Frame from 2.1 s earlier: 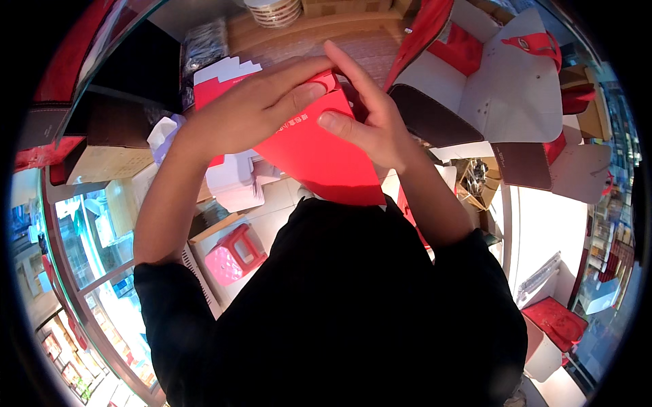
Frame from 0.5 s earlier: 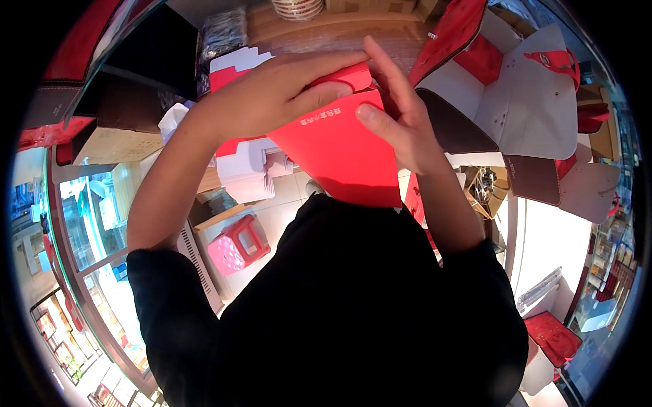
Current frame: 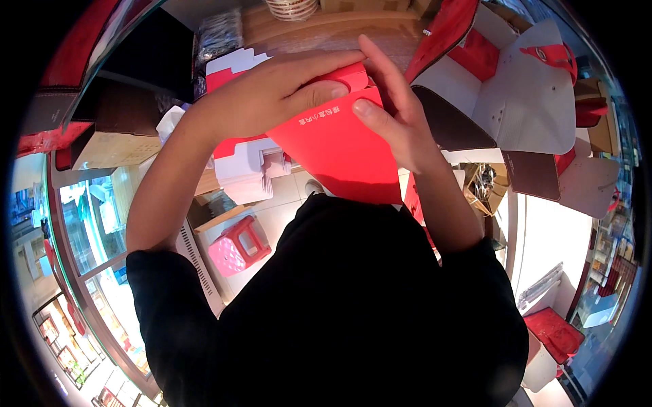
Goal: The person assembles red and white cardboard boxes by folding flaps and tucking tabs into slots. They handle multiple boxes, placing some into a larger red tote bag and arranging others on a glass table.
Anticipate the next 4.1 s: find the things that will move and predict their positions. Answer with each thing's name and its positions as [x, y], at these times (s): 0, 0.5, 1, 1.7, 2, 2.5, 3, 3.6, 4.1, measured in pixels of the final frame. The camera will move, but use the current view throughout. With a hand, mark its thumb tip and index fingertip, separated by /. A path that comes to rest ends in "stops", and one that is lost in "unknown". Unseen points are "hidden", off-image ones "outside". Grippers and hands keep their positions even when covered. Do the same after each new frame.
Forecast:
red cardboard box with patterned panel: [341, 142] [343, 141] [346, 144] [349, 148] [335, 121] [331, 125] [323, 124] stops
left hand: [337, 91]/[355, 54] [334, 89]/[354, 56] [338, 89]/[357, 59] [347, 133]/[352, 58] [334, 90]/[337, 21] [294, 67]/[309, 41] [272, 79]/[280, 48] [271, 76]/[291, 55] [282, 88]/[287, 48]
right hand: [355, 104]/[363, 42] [351, 104]/[363, 41] [354, 109]/[366, 42] [348, 112]/[357, 41] [350, 70]/[336, 17] [354, 53]/[348, 29] [356, 53]/[350, 24] [351, 56]/[353, 15] [336, 70]/[330, 40]

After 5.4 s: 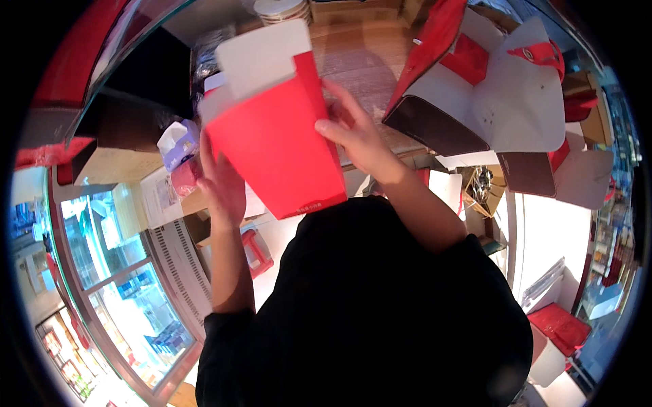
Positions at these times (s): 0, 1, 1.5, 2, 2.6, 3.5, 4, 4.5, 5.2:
red cardboard box with patterned panel: [280, 142] [304, 165] [305, 173] [308, 179] [310, 180] [315, 180] [313, 187] [309, 181] [310, 181]
left hand: [202, 179]/[214, 132] [277, 155]/[229, 110] [278, 163]/[263, 135] [278, 171]/[266, 147] [270, 158]/[266, 144] [275, 148]/[276, 131] [284, 149]/[290, 125] [272, 130]/[284, 117] [263, 130]/[283, 121]
right hand: [319, 124]/[322, 84] [319, 159]/[341, 84] [333, 161]/[328, 87] [340, 145]/[321, 89] [325, 160]/[315, 121] [323, 132]/[315, 121] [314, 139]/[291, 125] [306, 117]/[291, 112] [311, 150]/[293, 117]

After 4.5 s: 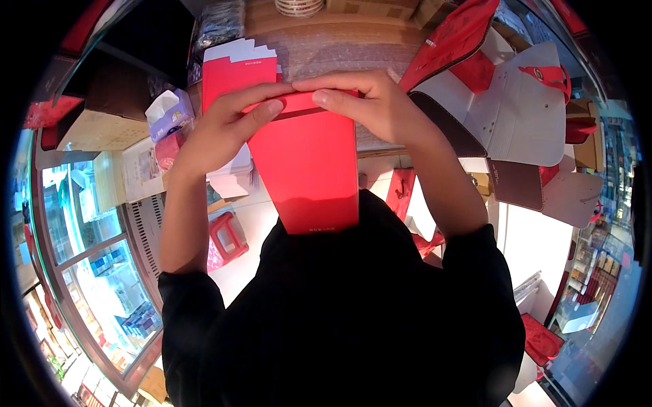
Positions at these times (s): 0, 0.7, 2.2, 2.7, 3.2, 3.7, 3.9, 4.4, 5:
left hand: [277, 104]/[290, 93] [267, 103]/[288, 97] [258, 96]/[286, 87] [264, 97]/[280, 90] [266, 94]/[286, 92] [265, 108]/[283, 99] [264, 109]/[284, 96] stops
right hand: [317, 95]/[299, 88] [316, 130]/[301, 94] [333, 100]/[307, 91] [336, 94]/[308, 95] [340, 90]/[314, 90] [333, 108]/[310, 98] [334, 100]/[309, 93] [334, 105]/[307, 96] [344, 108]/[310, 95]

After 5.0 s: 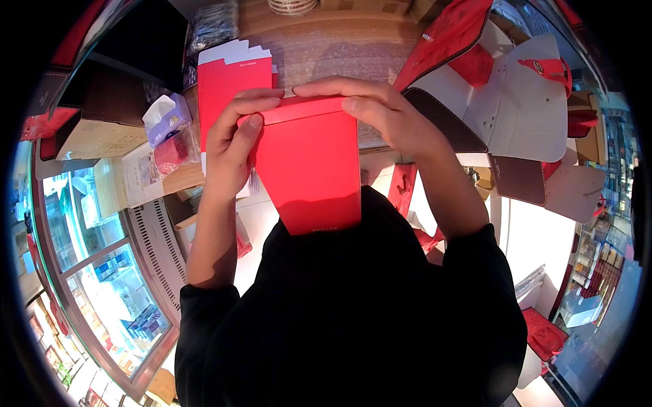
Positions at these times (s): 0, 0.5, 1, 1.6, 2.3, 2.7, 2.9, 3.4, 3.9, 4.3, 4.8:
red cardboard box with patterned panel: [311, 166] [311, 168] [311, 171] [308, 173] [314, 169] [306, 126] [312, 103] [327, 31] [421, 133] [461, 103] [566, 117]
left hand: [257, 118]/[276, 104] [255, 123]/[274, 108] [255, 124]/[275, 112] [278, 133]/[274, 107] [283, 129]/[286, 109] [252, 132]/[211, 57] [316, 175]/[231, 28] [318, 130]/[288, 67] [316, 159]/[299, 129] [378, 180]/[434, 162] [515, 144]/[554, 50]
right hand: [338, 109]/[304, 96] [339, 115]/[305, 99] [330, 148]/[305, 107] [330, 144]/[305, 108] [332, 128]/[312, 102] [336, 175]/[340, 77] [358, 179]/[377, 73] [394, 144]/[443, 46] [450, 102]/[527, 83] [534, 145]/[522, 76] [549, 126]/[609, 115]

